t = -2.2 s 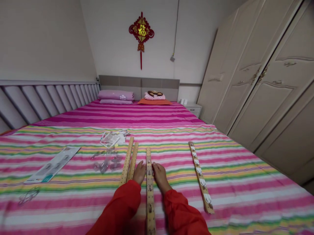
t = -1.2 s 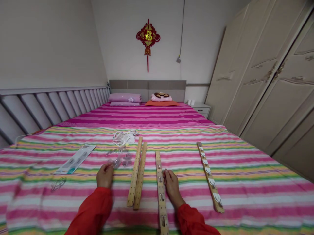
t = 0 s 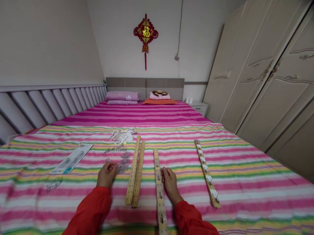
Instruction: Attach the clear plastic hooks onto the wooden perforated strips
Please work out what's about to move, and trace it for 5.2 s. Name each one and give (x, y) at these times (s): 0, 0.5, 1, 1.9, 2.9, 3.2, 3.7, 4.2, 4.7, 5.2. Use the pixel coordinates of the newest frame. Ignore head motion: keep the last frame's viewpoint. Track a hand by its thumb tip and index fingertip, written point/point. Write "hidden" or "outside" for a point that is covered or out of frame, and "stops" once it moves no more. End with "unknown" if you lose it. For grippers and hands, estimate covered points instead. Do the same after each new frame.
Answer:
clear plastic adhesive hook: (109, 161) (109, 161) (108, 161) (108, 161) (146, 170) (155, 184) (158, 180) (158, 161) (156, 153) (156, 154)
left hand: (117, 165)/(115, 165) (117, 166)/(117, 166) (102, 163)/(101, 164) (108, 160)/(106, 166) (144, 172)/(145, 171) (150, 182)/(150, 180) (154, 180)/(153, 179) (155, 160)/(155, 159) (157, 151)/(154, 154) (154, 154)/(153, 156)
right hand: (164, 167)/(162, 173) (164, 167)/(162, 174) (164, 167)/(162, 174) (164, 167)/(162, 174) (162, 167)/(161, 172) (155, 173)/(151, 180) (157, 183)/(156, 183) (161, 162)/(162, 166) (159, 152)/(161, 156) (158, 153)/(160, 157)

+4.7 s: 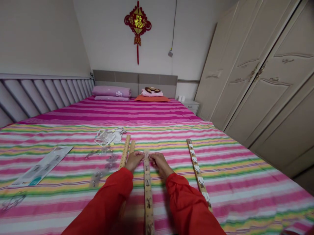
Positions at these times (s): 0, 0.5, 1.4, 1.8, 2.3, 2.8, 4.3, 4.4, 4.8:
wooden perforated strip with clear hooks: (148, 189) (148, 189) (148, 189) (148, 189) (148, 189) (148, 189) hidden hidden (186, 172)
clear plastic adhesive hook: (146, 155) (146, 156) (147, 157) (146, 156) (146, 157) (146, 158) hidden hidden (186, 146)
left hand: (147, 154)/(144, 157) (144, 156)/(143, 158) (145, 157)/(144, 158) (146, 158)/(147, 155) (146, 159)/(147, 153) (144, 157)/(143, 154) (139, 171)/(142, 165) stops
right hand: (150, 154)/(151, 158) (149, 155)/(151, 160) (148, 157)/(151, 158) (148, 157)/(147, 153) (147, 157)/(145, 154) (153, 160)/(152, 160) unknown

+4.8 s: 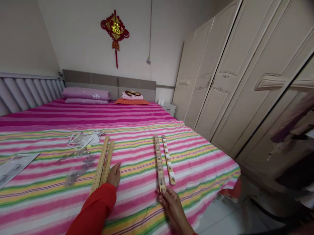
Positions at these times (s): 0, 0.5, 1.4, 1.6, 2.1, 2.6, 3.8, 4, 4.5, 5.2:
wooden perforated strip with clear hooks: (159, 162) (163, 159) (167, 159) stops
wooden perforated strip: (107, 163) (107, 163) (107, 163) (107, 163) (107, 163) (107, 163) (128, 176) (126, 174) stops
clear plastic adhesive hook: hidden hidden hidden hidden hidden (70, 180) (70, 180) (71, 179) (76, 183) (84, 185)
clear plastic adhesive hook: hidden hidden hidden hidden hidden hidden hidden hidden (79, 181) (77, 188)
left hand: (118, 168)/(121, 163) (118, 167)/(122, 163) (119, 168)/(121, 163) (118, 168)/(122, 163) (120, 168)/(122, 164) (87, 191)/(88, 188) (80, 190)/(79, 191) (73, 185)/(68, 186) (69, 189)/(67, 192) (71, 192)/(70, 194)
right hand: (162, 190)/(160, 189) (165, 184)/(164, 184) (173, 183)/(175, 185) (174, 183)/(177, 184) (172, 192)/(174, 194) (115, 201)/(117, 205) (127, 197)/(129, 205) (132, 195)/(133, 200) (125, 193)/(125, 197) (92, 179)/(91, 183)

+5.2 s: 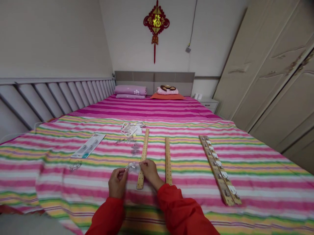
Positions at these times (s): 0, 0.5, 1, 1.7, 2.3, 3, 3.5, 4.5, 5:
clear plastic adhesive hook: (135, 167) (141, 164) (157, 171) (167, 188) (171, 187) (170, 194) stops
left hand: (128, 170)/(126, 170) (128, 169)/(126, 168) (131, 169)/(131, 165) (166, 184)/(165, 187) (170, 185)/(166, 187) (168, 188)/(165, 189) (167, 188)/(165, 191) (167, 182)/(162, 189) (140, 171)/(138, 172)
right hand: (140, 163)/(140, 167) (147, 162)/(146, 164) (162, 170)/(163, 175) (172, 178)/(172, 180) (174, 184)/(175, 187) (173, 187)/(174, 191) (172, 187)/(174, 191) (171, 183)/(175, 190) (176, 182)/(176, 191)

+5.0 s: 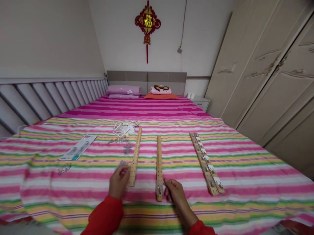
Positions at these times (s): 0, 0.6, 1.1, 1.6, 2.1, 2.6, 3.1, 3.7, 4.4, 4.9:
clear plastic adhesive hook: (123, 164) (122, 166) (121, 167) (120, 167) (125, 169) (152, 171) (161, 169) (160, 170) stops
left hand: (131, 169)/(130, 170) (117, 172)/(117, 173) (116, 173)/(116, 174) (113, 172)/(112, 171) (123, 170)/(120, 169) (151, 176)/(149, 176) (158, 170)/(157, 168) (159, 169)/(157, 169) (159, 170)/(157, 171) (157, 171)/(156, 171)
right hand: (166, 178)/(167, 186) (131, 169)/(129, 170) (129, 165)/(128, 167) (130, 163)/(128, 166) (128, 174)/(134, 171) (155, 170)/(156, 174) (163, 169)/(165, 171) stops

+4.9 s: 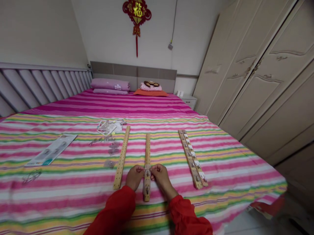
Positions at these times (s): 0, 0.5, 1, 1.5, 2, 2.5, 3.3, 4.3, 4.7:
clear plastic adhesive hook: (109, 164) (109, 164) (109, 164) (109, 164) (109, 164) (109, 166) (117, 171) (140, 170) (144, 169)
left hand: (145, 170)/(144, 170) (145, 171)/(144, 168) (145, 171)/(147, 168) (146, 170)/(147, 168) (144, 171)/(144, 168) (115, 167)/(111, 167) (119, 177)/(117, 179) (140, 177)/(140, 174) (138, 175)/(137, 170)
right hand: (149, 167)/(152, 170) (149, 168)/(152, 170) (149, 167)/(152, 169) (149, 165)/(151, 169) (150, 165)/(152, 169) (152, 163)/(153, 170) (131, 170)/(131, 172) (145, 169)/(145, 170) (151, 166)/(150, 172)

